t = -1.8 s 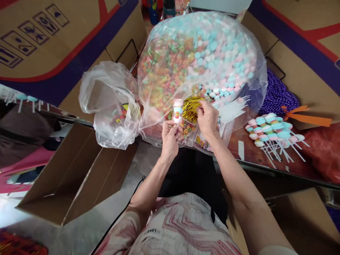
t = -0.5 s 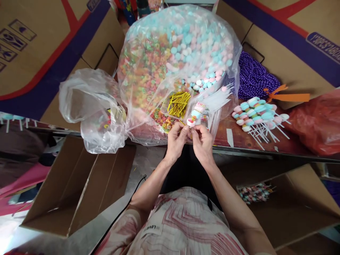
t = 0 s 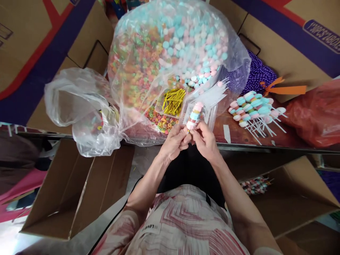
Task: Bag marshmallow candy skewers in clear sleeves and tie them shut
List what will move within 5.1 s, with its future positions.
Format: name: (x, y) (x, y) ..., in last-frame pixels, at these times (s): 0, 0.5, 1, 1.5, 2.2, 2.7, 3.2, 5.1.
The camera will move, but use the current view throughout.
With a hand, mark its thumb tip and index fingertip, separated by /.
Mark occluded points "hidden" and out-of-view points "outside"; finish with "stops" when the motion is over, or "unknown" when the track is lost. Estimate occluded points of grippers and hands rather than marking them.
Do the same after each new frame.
bagged marshmallow skewer: (194, 117) (198, 118) (204, 118) (208, 150) (241, 138) (252, 154) hidden hidden
gold twist tie: (190, 131) (193, 133) (199, 132) (222, 135) (234, 154) hidden hidden hidden
clear printed sleeve: hidden hidden hidden hidden hidden (196, 119) (203, 131) hidden
left hand: (193, 127)/(189, 130) (194, 129)/(190, 134) (201, 132)/(196, 136) (204, 119)/(218, 137) (239, 152)/(230, 156) (197, 121)/(197, 116) (207, 128)/(200, 128) unknown
right hand: (189, 131)/(194, 134) (195, 130)/(197, 137) (202, 135)/(196, 134) (224, 136)/(220, 139) (231, 160)/(224, 163) (245, 162)/(238, 161) (206, 135)/(206, 135) unknown

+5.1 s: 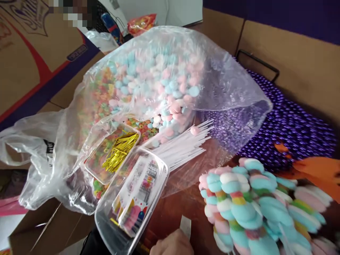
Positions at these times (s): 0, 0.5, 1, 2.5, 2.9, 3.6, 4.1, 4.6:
clear printed sleeve: hidden hidden outside outside outside (94, 231) (98, 210) (76, 237)

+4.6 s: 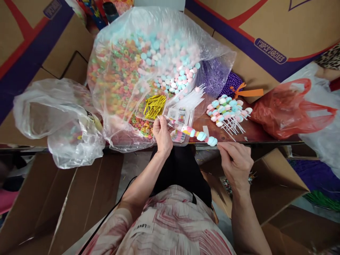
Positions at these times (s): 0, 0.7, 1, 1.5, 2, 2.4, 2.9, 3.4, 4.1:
clear printed sleeve: (180, 126) (177, 127) (183, 131) (182, 129) (175, 123) (167, 119) (128, 114) (124, 109) (172, 117)
pastel marshmallow skewer: (201, 136) (192, 135) (189, 135) (182, 129) (176, 124) (167, 119) (128, 115) (124, 110) (172, 117)
left hand: (162, 114)/(166, 121) (162, 117)/(165, 123) (167, 117)/(170, 123) (183, 124)/(185, 130) (186, 129)/(186, 131) (176, 127)/(182, 132) (134, 125)/(139, 130) (129, 120)/(132, 128) unknown
right hand: (219, 146)/(216, 145) (206, 147)/(202, 148) (202, 146)/(199, 148) (194, 143)/(189, 147) (189, 147)/(188, 154) (179, 139)/(179, 146) (147, 131)/(153, 141) (159, 102)/(157, 106) (164, 131)/(172, 137)

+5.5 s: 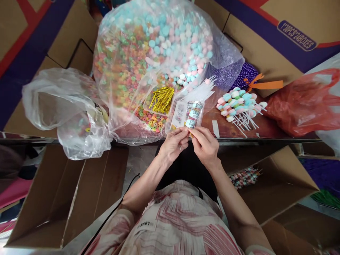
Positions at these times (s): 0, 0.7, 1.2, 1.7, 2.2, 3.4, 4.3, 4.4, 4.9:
clear printed sleeve: (194, 115) (215, 133) (232, 137) hidden hidden hidden hidden hidden hidden
pastel marshmallow skewer: (194, 115) (215, 133) (232, 137) hidden hidden hidden hidden hidden hidden
gold twist tie: (190, 130) (224, 138) (226, 153) hidden hidden hidden hidden hidden hidden
clear printed sleeve: hidden hidden hidden (186, 117) (195, 125) (200, 129) (197, 131) stops
left hand: (193, 128)/(188, 132) (207, 127)/(209, 146) (221, 142)/(219, 148) (185, 116)/(187, 115) (198, 118)/(192, 123) (195, 123)/(195, 130) (182, 118)/(184, 126) (185, 119)/(185, 126) (184, 117)/(179, 132)
right hand: (194, 135)/(187, 131) (220, 136)/(216, 139) (226, 157)/(223, 161) (235, 154)/(233, 155) (197, 127)/(198, 128) (202, 128)/(203, 131) (211, 131)/(210, 136) (212, 131)/(212, 135) (214, 130)/(211, 136)

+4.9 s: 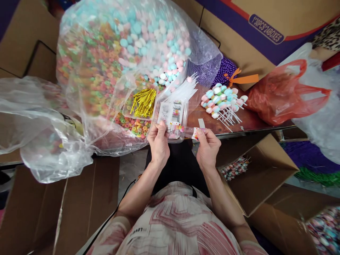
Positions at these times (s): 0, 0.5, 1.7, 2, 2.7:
clear printed sleeve: (181, 130) (184, 126) (177, 117) (176, 116) (176, 119)
pastel marshmallow skewer: hidden hidden (219, 108) (206, 123) (204, 128)
left hand: (164, 121)/(163, 135) (167, 122)/(171, 128) (163, 114)/(166, 119) (163, 113)/(165, 120) (165, 111)/(164, 118)
right hand: (197, 129)/(196, 135) (206, 126)/(202, 136) (229, 119)/(226, 120) (224, 134)/(221, 135) (222, 136)/(219, 138)

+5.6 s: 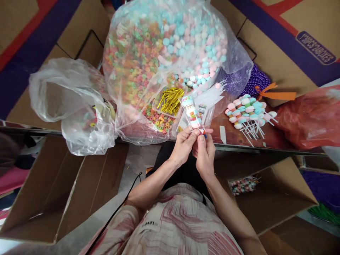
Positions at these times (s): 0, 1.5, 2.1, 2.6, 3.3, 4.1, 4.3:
clear printed sleeve: (192, 114) (173, 101) (199, 113) (204, 118) (204, 116) (198, 150) (215, 131)
pastel marshmallow skewer: (192, 115) (173, 102) (199, 113) (204, 118) (204, 116) (198, 150) (215, 131)
gold twist tie: hidden (166, 122) (184, 124) (197, 134) (201, 132) (214, 131) (218, 135)
left hand: (202, 129)/(206, 131) (171, 117)/(165, 120) (193, 126)/(188, 131) (200, 129)/(193, 135) (202, 129)/(198, 132) (198, 120)/(208, 134) (204, 125)/(210, 137)

